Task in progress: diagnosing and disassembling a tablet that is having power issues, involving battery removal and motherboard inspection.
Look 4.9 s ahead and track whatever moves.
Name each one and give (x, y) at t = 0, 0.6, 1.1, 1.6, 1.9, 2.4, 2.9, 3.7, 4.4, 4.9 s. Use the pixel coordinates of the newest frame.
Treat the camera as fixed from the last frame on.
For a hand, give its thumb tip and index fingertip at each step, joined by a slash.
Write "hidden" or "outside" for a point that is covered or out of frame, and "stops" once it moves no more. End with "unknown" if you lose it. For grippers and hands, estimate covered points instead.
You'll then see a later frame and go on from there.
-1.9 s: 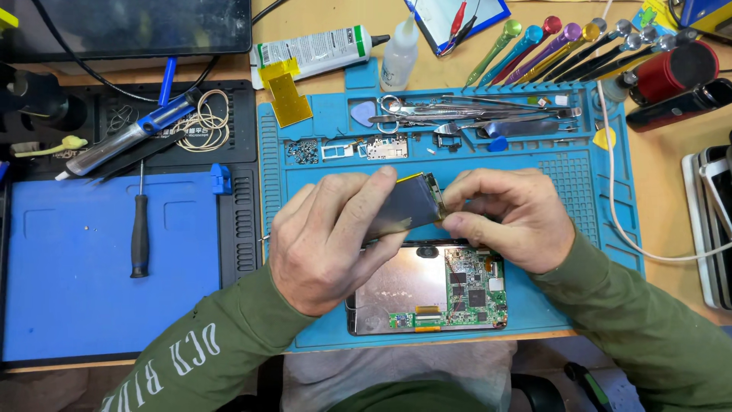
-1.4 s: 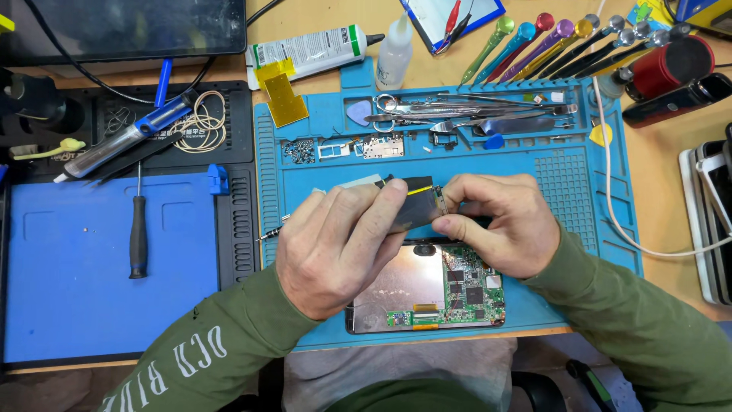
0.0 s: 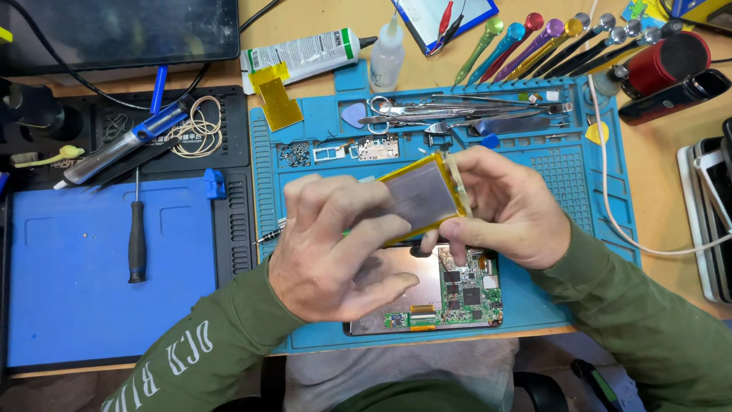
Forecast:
flat silver battery with yellow edges: (409, 200) (412, 224) (413, 230) (413, 230) (390, 239) (188, 260) (184, 223) (173, 231) stops
opened tablet with exposed motherboard: (423, 288) (423, 288) (423, 288) (423, 288) (423, 288) (423, 288) (423, 288) (419, 294) (420, 291) (432, 266)
left hand: (416, 282)/(401, 226) (383, 228)/(384, 224) (388, 233)/(379, 237) (381, 230)/(374, 234) (349, 241)/(354, 237) (139, 280)/(145, 254) (150, 234)/(139, 230) (409, 263)/(386, 258) (402, 310)/(407, 267) (400, 310)/(414, 270)
right hand: (444, 230)/(430, 178) (448, 206)/(440, 201) (447, 207)/(447, 208) (467, 201)/(441, 200) (462, 184)/(443, 191) (453, 176)/(444, 186) (462, 175)/(454, 181) (414, 259)/(427, 244) (421, 232)/(428, 223) (487, 172)/(457, 190)

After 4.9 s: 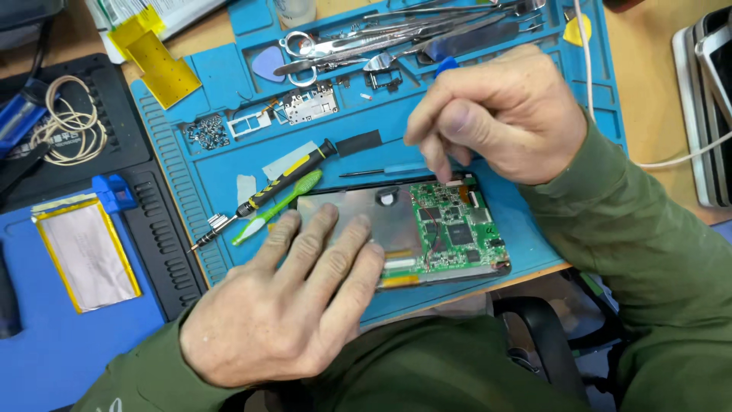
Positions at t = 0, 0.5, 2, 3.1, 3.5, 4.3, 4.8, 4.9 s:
opened tablet with exposed motherboard: (400, 232) (349, 170) (342, 129) (384, 218) (396, 226) (399, 233) (394, 235) (398, 241)
small black oval speaker: (387, 197) (387, 197) (387, 197) (387, 197) (387, 197) (401, 192) (383, 204) (383, 204)
left hand: (364, 304)/(375, 251) (222, 162)/(240, 155) (236, 188)/(230, 147) (337, 367)/(326, 361) (356, 361)/(333, 357) (356, 329)/(340, 322) (363, 326)/(352, 317) (370, 336)/(355, 329)
right hand: (440, 113)/(411, 140) (579, 4)/(377, 111) (423, 115)/(398, 59) (432, 97)/(391, 81) (435, 97)/(412, 90) (417, 200)/(391, 167) (416, 147)/(412, 135) (401, 162)/(406, 142)

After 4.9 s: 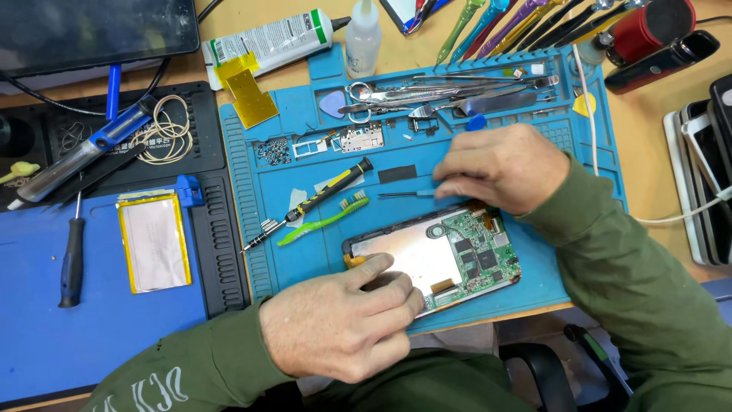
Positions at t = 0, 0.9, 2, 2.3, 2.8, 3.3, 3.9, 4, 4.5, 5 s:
opened tablet with exposed motherboard: (430, 260) (422, 253) (422, 253) (422, 253) (422, 253) (416, 246) stops
thin blue metal-tipped pry tool: (432, 192) (444, 143) (469, 138) stops
green toothbrush: (324, 222) (324, 222) (288, 176) (278, 181) (268, 183) stops
small black oval speaker: (436, 231) (436, 231) (436, 231) (436, 231) (436, 231) (436, 231) (423, 204) (421, 203) (416, 207) (417, 208)
left hand: (405, 336)/(388, 333) (364, 303)/(375, 297) (304, 199)/(267, 211) (305, 212)/(272, 216) (391, 338)/(387, 226) (379, 303)/(370, 224) (387, 321)/(377, 214) (396, 310)/(377, 227) (388, 296)/(369, 240) (388, 291)/(370, 242)
right hand: (435, 196)/(439, 180) (439, 144)/(450, 132) (424, 199)/(428, 187) (425, 199)/(432, 189) (437, 188)/(444, 176) (432, 195)/(436, 185) (435, 208)/(425, 197) (435, 214)/(424, 200) (427, 225)/(422, 207) (424, 227)/(426, 207)

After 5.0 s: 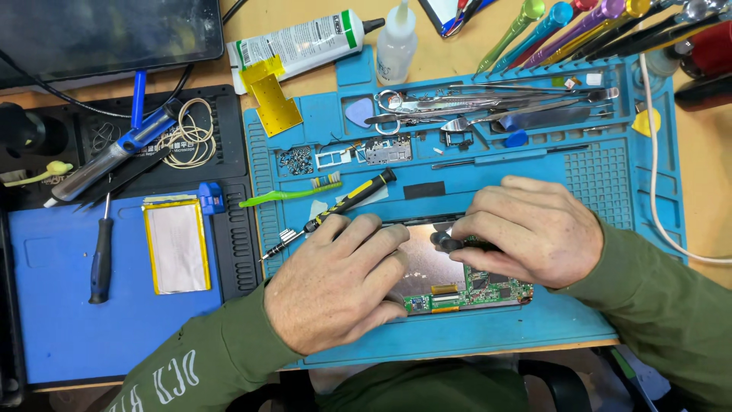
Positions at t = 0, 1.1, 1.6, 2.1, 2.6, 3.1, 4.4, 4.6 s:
small black oval speaker: (446, 241) (447, 251) hidden hidden hidden hidden (472, 211) (472, 211)
left hand: (408, 315)/(393, 264) (409, 281)/(397, 255) (409, 284)/(395, 263) (407, 283)/(396, 263) (405, 282)/(396, 264) (405, 282)/(395, 263) (403, 272)/(390, 261) (397, 265)/(387, 258)
right hand: (452, 254)/(456, 231) (452, 262)/(459, 238) (461, 258)/(445, 236) (469, 259)/(462, 251) (486, 227)/(485, 238) (485, 211)/(473, 202) (481, 195)/(476, 182) (477, 197)/(474, 183)

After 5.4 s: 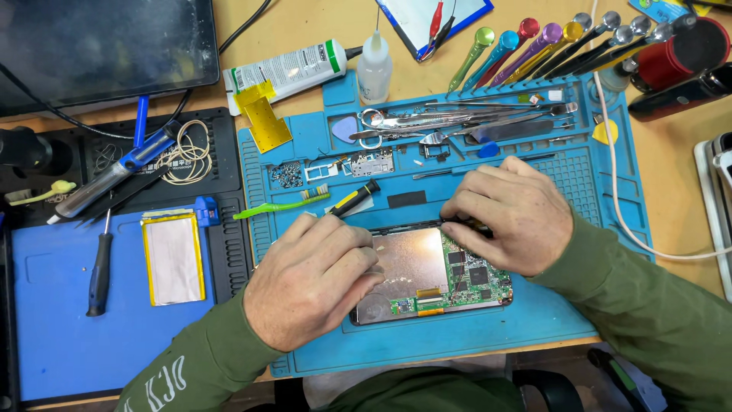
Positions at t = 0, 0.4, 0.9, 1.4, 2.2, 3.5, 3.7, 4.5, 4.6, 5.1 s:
left hand: (382, 270)/(369, 265) (382, 270)/(371, 264) (382, 270)/(370, 267) (382, 271)/(370, 267) (380, 268)/(368, 264) (387, 275)/(368, 269) (382, 273)/(368, 273) (372, 265)/(341, 286) (373, 268)/(347, 285) (380, 279)/(363, 278)
right hand: (440, 225)/(451, 215) (457, 214)/(459, 220) (478, 177)/(487, 183) (477, 183)/(468, 183) (455, 187)/(462, 188) outside (507, 345)/(508, 323) (452, 219)/(461, 210) (451, 224)/(460, 213) (451, 225)/(458, 214)

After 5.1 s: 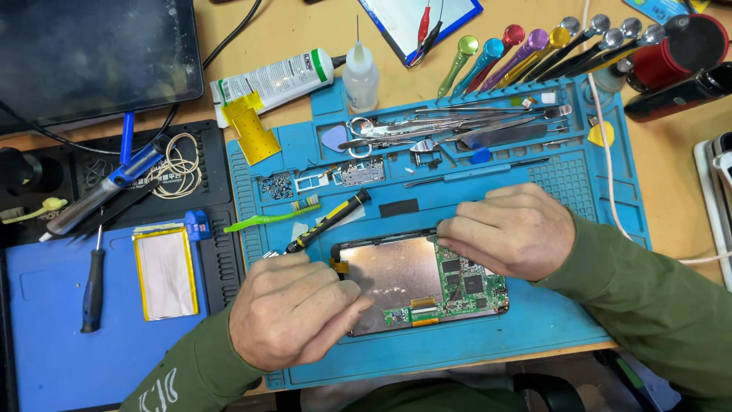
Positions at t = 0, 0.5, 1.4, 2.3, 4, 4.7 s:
left hand: (366, 300)/(350, 298) (367, 297)/(356, 290) (403, 318)/(371, 313) (372, 274)/(354, 269) outside unknown
right hand: (441, 239)/(448, 227) (441, 236)/(445, 225) (444, 229)/(434, 214) (455, 230)/(442, 218) (461, 219)/(447, 214) (462, 226)/(450, 224)

